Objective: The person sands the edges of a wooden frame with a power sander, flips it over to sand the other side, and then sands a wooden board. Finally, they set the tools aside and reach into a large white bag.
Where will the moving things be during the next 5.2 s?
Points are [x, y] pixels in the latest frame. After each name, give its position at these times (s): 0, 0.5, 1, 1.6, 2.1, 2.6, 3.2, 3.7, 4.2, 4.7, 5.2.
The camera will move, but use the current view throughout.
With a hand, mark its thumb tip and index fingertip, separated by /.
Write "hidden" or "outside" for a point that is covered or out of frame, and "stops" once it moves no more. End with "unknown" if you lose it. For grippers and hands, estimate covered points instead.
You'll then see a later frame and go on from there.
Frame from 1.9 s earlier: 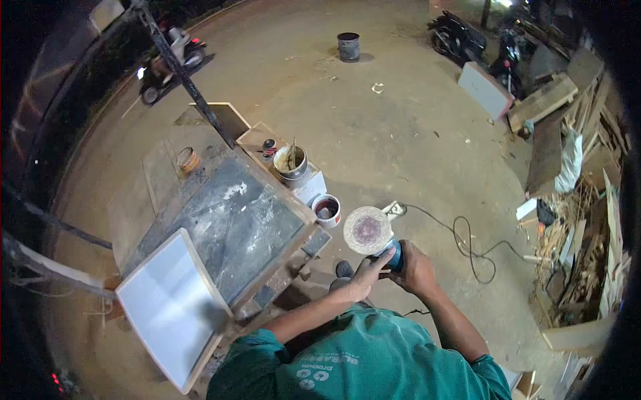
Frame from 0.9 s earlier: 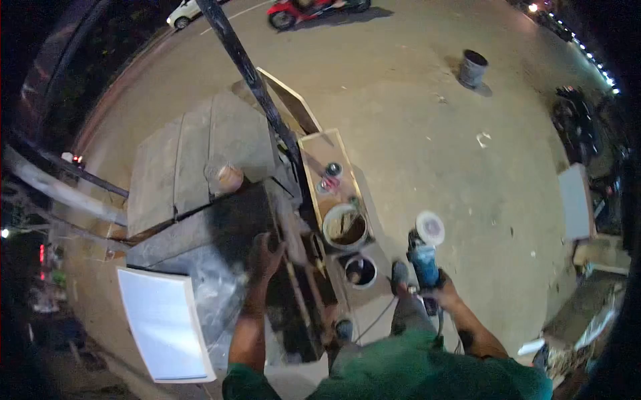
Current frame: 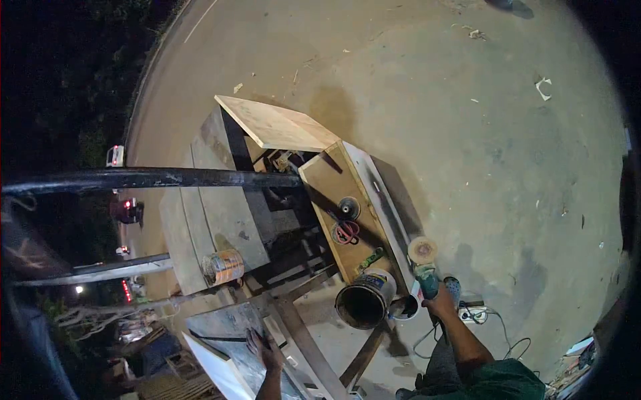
teal power sander with round disc: [426, 270] [398, 220] [321, 186] [333, 189] stops
right hand: [422, 304]/[438, 287] [403, 254]/[414, 234] [344, 199]/[340, 185] [405, 246]/[409, 222] [556, 362]/[557, 360] [561, 281]/[558, 278] [578, 176]/[576, 180] [539, 14]/[538, 18] [495, 2]/[497, 7] outside outside

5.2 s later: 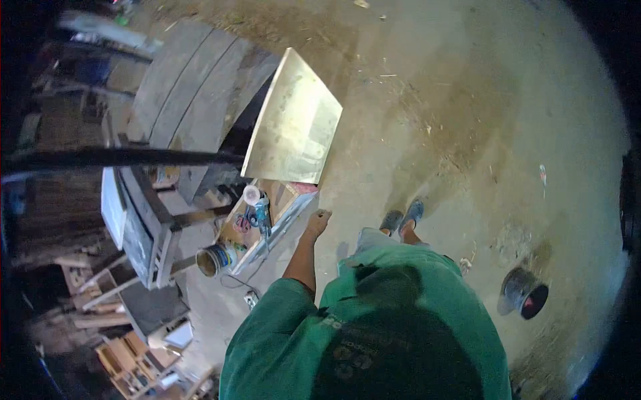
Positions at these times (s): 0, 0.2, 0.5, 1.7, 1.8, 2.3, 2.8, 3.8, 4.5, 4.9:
pale wooden board: [295, 125] [295, 125] [295, 125] [319, 129] [320, 137] [309, 143] [301, 110] [337, 139] stops
left hand: [330, 211]/[327, 215] [320, 212]/[317, 213] [299, 232]/[303, 236] [371, 239]/[377, 241] [348, 232]/[355, 237] [410, 211]/[417, 214] [411, 214]/[416, 213] [390, 234]/[397, 235] [369, 228]/[376, 230] [371, 230]/[377, 231]
right hand: [467, 300]/[467, 297] [480, 239]/[476, 241] [429, 149]/[432, 144] [300, 103]/[296, 106] [310, 104]/[303, 109] [305, 114]/[295, 118] [278, 104]/[272, 104] [347, 115]/[325, 128] [351, 119]/[333, 128] [352, 120]/[334, 128]

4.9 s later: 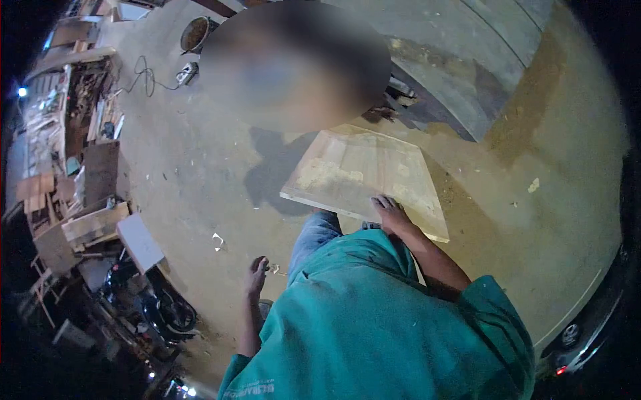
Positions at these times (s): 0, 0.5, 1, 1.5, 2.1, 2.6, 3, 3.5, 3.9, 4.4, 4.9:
pale wooden board: [366, 180] [367, 175] [375, 143] [375, 135] [380, 119] [402, 117] [398, 116] [392, 116] [388, 107] stops
left hand: [264, 259]/[266, 258] [267, 264]/[269, 263] [282, 280]/[286, 278] [292, 288]/[296, 287] [290, 284]/[293, 283] [291, 280]/[294, 279] [290, 278]/[292, 276] [296, 274]/[299, 273] [297, 282]/[299, 280] [272, 298]/[276, 295] [270, 322]/[277, 321]
right hand: [381, 222]/[374, 198] [385, 223]/[375, 193] [406, 172]/[400, 150] [401, 165]/[399, 149] [405, 126]/[402, 112] [428, 122]/[428, 112] [429, 119]/[432, 109] [430, 110]/[428, 101] [443, 159]/[446, 162] [345, 203]/[348, 203] [274, 215]/[278, 213]

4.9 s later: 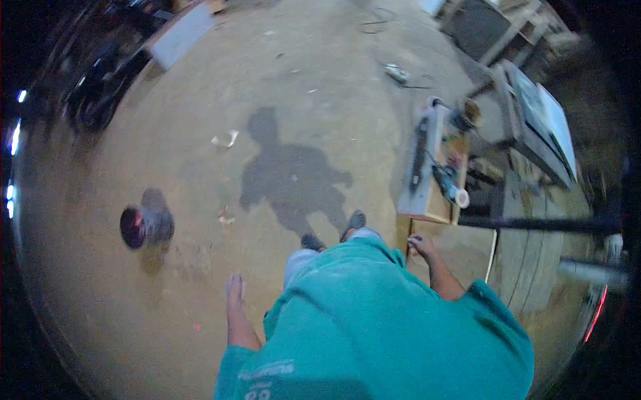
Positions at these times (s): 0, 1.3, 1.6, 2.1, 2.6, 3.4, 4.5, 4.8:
pale wooden board: [459, 254] [459, 254] [458, 267] [458, 271] [460, 271] [332, 303] stops
left hand: [240, 273]/[244, 278] [372, 217]/[364, 218] [400, 212]/[391, 212] [405, 207]/[395, 206] [403, 209]/[394, 208] [392, 212]/[382, 210] [234, 224]/[239, 225] [233, 246]/[242, 251]
right hand: [408, 239]/[408, 240] [491, 265]/[502, 264] [485, 280]/[489, 280] [483, 288]/[485, 287] [489, 291]/[496, 290] [490, 273]/[492, 279] [376, 114]/[383, 111] [293, 79]/[298, 74]

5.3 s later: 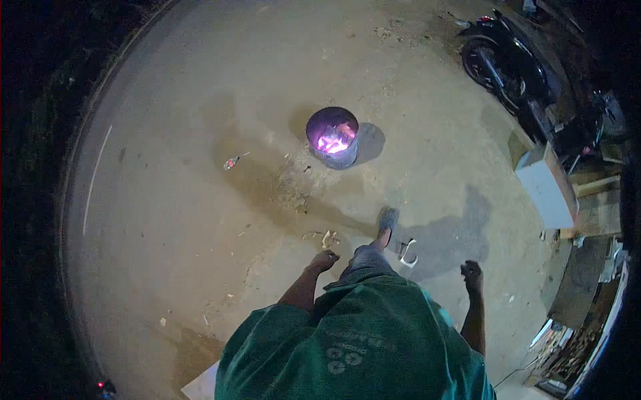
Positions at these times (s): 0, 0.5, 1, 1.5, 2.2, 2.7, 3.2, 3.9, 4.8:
left hand: [339, 257]/[333, 256] [388, 179]/[384, 180] [459, 188]/[451, 189] [534, 225]/[528, 220] [578, 252]/[574, 249] [584, 242]/[581, 242] [608, 222]/[607, 222] [614, 239]/[612, 239] [613, 238]/[611, 238]
right hand: [462, 268]/[466, 263] [485, 289]/[484, 291] [505, 305]/[502, 307] [547, 326]/[543, 327] [531, 345]/[526, 348] [607, 306]/[605, 307] [615, 274]/[613, 275] [613, 255]/[612, 255] [612, 255]/[611, 255]

